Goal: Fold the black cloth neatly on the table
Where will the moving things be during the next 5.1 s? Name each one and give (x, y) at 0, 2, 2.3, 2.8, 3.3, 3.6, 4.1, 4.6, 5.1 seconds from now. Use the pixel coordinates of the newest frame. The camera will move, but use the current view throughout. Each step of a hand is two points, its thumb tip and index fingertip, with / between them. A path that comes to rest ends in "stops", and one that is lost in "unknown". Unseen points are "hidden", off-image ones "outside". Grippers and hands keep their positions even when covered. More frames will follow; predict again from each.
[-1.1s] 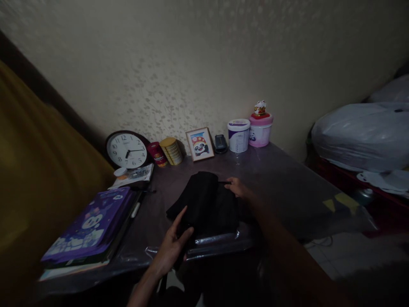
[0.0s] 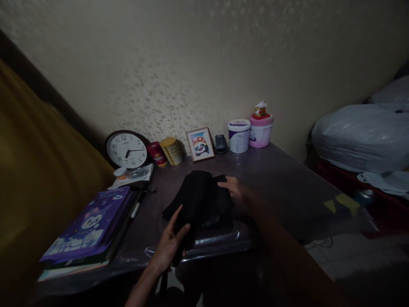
left hand: (192, 222)/(179, 205) (194, 229)/(185, 209) (193, 230)/(184, 209) (192, 231)/(185, 211) (193, 232)/(185, 214) (193, 232)/(183, 214) (192, 231)/(184, 211) (192, 231)/(184, 211) (192, 231)/(179, 209)
right hand: (218, 184)/(218, 185) (220, 188)/(221, 188) (217, 188)/(218, 186) (211, 183)/(212, 182) (205, 185)/(208, 179) (206, 191)/(206, 183) (206, 203)/(207, 201) (206, 195)/(202, 189) (195, 204)/(193, 195)

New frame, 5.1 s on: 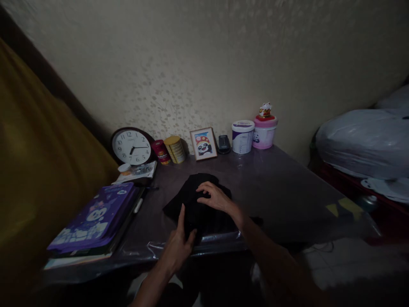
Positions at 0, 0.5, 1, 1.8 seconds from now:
left hand: (195, 228)/(182, 206) (195, 228)/(191, 207) (194, 226)/(189, 206) (193, 223)/(187, 206)
right hand: (198, 201)/(196, 193) (199, 194)/(196, 193) (222, 178)/(218, 176) (225, 186)/(225, 189)

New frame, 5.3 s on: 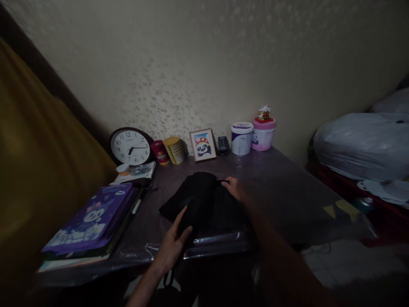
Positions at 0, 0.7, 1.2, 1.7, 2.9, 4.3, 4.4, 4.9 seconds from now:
right hand: (223, 183)/(222, 183) (223, 183)/(222, 184) (221, 187)/(220, 186) (221, 187)/(220, 187) (218, 178)/(217, 177) (197, 200)/(195, 191) (196, 200)/(194, 191) (197, 195)/(195, 189)

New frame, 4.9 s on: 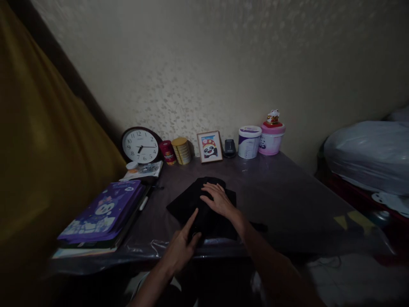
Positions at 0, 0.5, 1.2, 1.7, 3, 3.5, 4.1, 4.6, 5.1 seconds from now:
black fabric folding umbrella: (202, 208) (200, 208) (205, 204) (198, 200) (198, 201) (198, 204) (194, 204) stops
left hand: (200, 232)/(197, 209) (200, 232)/(194, 209) (196, 227)/(188, 204) (189, 223)/(180, 204) (190, 222)/(181, 203) (197, 230)/(191, 206) (197, 225)/(188, 206) (196, 230)/(190, 205) (197, 236)/(198, 211)
right hand: (203, 196)/(201, 190) (201, 197)/(198, 195) (229, 183)/(227, 186) (231, 180)/(229, 185) (228, 182)/(232, 189) (222, 183)/(222, 187) (207, 197)/(209, 185) (200, 202)/(198, 192) (204, 195)/(202, 197)

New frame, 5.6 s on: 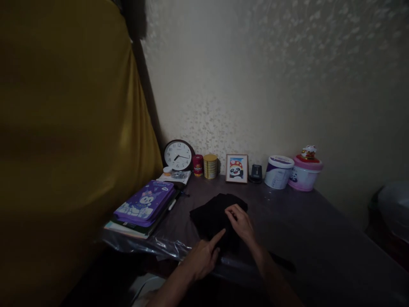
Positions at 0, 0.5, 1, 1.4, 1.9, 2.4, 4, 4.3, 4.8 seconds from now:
left hand: (219, 250)/(222, 230) (218, 251)/(215, 225) (218, 255)/(217, 226) (219, 255)/(217, 227) (219, 254)/(217, 227) (221, 249)/(218, 227) (217, 247)/(210, 226) (216, 245)/(209, 225) (227, 256)/(221, 232)
right hand: (229, 211)/(226, 214) (242, 212)/(239, 209) (246, 219)/(243, 212) (246, 224)/(243, 216) (246, 223)/(243, 215) (246, 220)/(243, 209) (243, 219)/(245, 225) (254, 219)/(254, 226) (246, 212)/(247, 210)

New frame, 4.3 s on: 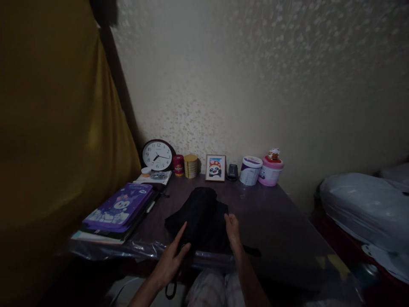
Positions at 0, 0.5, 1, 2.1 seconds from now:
left hand: (189, 241)/(185, 223) (200, 248)/(196, 228) (199, 247)/(195, 226) unknown
right hand: (226, 214)/(226, 220) (219, 209)/(221, 206) (210, 219)/(209, 212) (222, 208)/(219, 205)

